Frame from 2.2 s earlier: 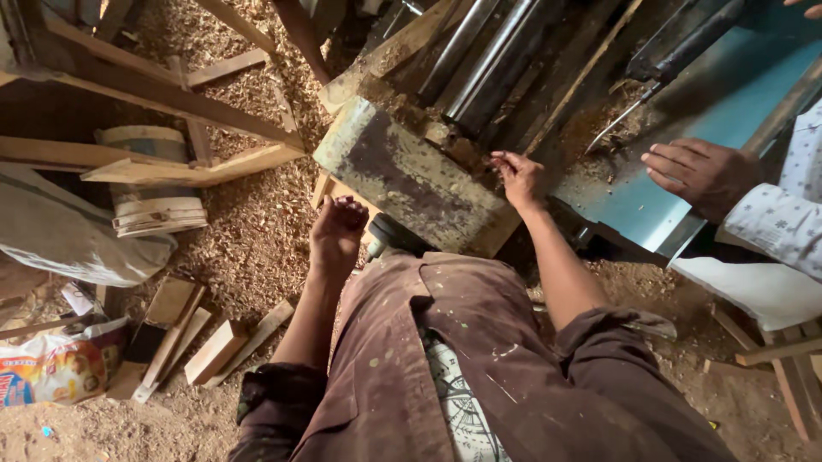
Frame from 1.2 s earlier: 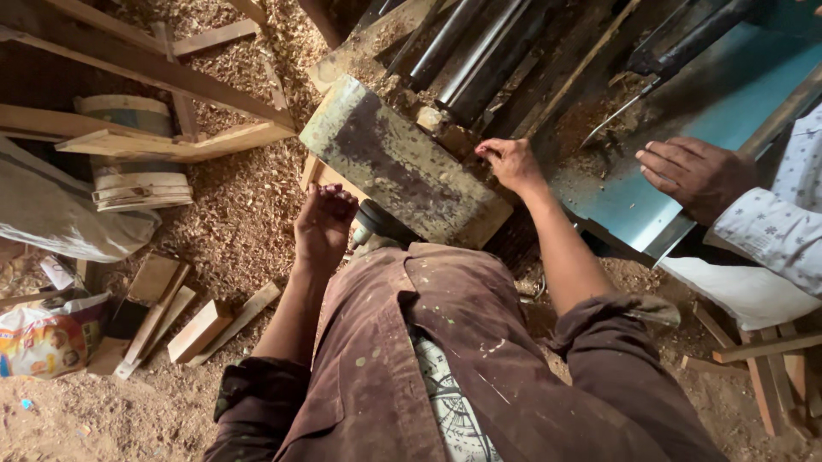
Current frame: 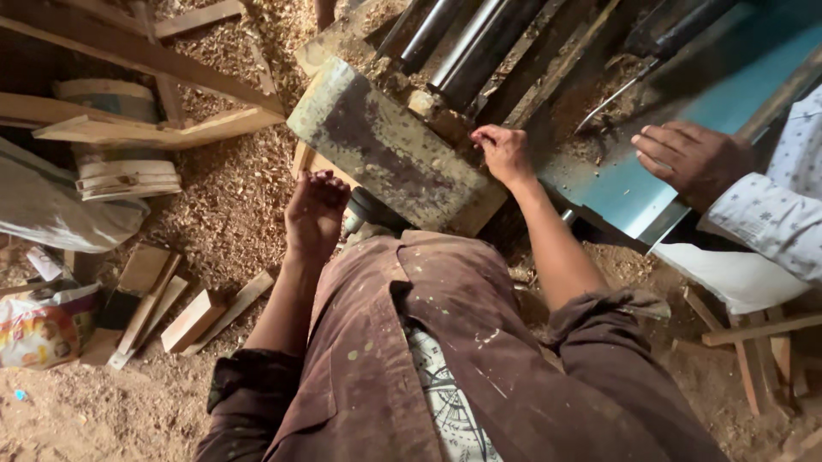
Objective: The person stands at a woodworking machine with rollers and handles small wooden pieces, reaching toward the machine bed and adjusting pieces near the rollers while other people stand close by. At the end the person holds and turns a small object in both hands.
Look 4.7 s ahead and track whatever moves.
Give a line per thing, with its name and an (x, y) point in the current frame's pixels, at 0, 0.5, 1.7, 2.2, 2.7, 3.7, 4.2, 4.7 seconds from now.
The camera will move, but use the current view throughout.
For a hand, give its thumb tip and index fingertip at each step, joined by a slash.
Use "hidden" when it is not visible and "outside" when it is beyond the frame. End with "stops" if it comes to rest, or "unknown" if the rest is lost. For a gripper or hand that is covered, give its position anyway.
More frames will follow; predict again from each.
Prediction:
small thin metal pin: (473, 141) (474, 143) (415, 162) (453, 169) (481, 144) hidden hidden hidden
small dark greasy part: (327, 184) (329, 186) (403, 153) (394, 145) (389, 174) (360, 172) (363, 166) (350, 166)
left hand: (300, 175)/(318, 177) (302, 180)/(321, 182) (407, 159)/(421, 155) (393, 153)/(406, 141) (390, 190)/(393, 165) (359, 180)/(366, 170) (359, 169)/(367, 165) (345, 167)/(355, 164)
right hand: (475, 134)/(473, 133) (477, 134)/(475, 134) (426, 172)/(425, 162) (462, 178)/(461, 171) (491, 150)/(494, 150) (473, 145)/(473, 144) (473, 147)/(476, 150) (478, 147)/(479, 151)

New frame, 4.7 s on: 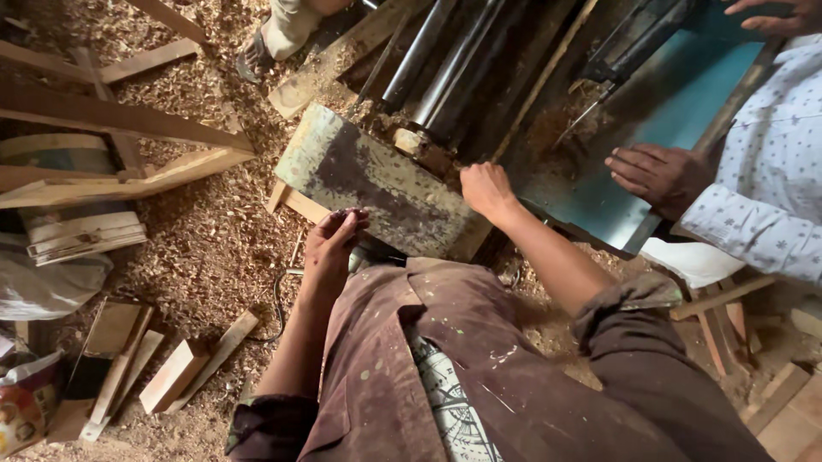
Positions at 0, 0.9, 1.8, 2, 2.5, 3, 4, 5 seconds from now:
small dark greasy part: (356, 214) (354, 208) (357, 165) (357, 168) (362, 172) (362, 168) (399, 173) (419, 188)
left hand: (352, 217)/(359, 212) (348, 209)/(356, 205) (351, 164)/(360, 165) (353, 166)/(361, 166) (356, 172)/(364, 173) (358, 168)/(367, 170) (397, 170)/(407, 173) (420, 184)/(424, 190)
right hand: (469, 179)/(470, 181) (471, 177)/(468, 175) (457, 169)/(463, 158) (462, 173)/(462, 166) (464, 173)/(469, 173) (465, 172)/(467, 170) (452, 167)/(453, 164) (467, 172)/(466, 170)

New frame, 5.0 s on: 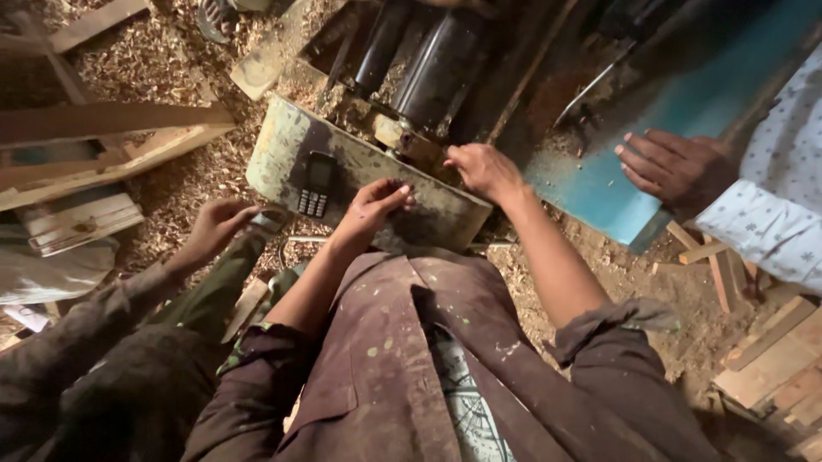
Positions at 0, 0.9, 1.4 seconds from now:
small thin metal pin: (444, 160) (452, 165) (461, 154)
small dark greasy part: (405, 191) (371, 222) (376, 205)
left hand: (405, 189)/(410, 192) (367, 224)/(375, 216) (372, 204)/(380, 202)
right hand: (458, 164)/(457, 163) (450, 148)/(450, 150) (460, 138)/(458, 143)

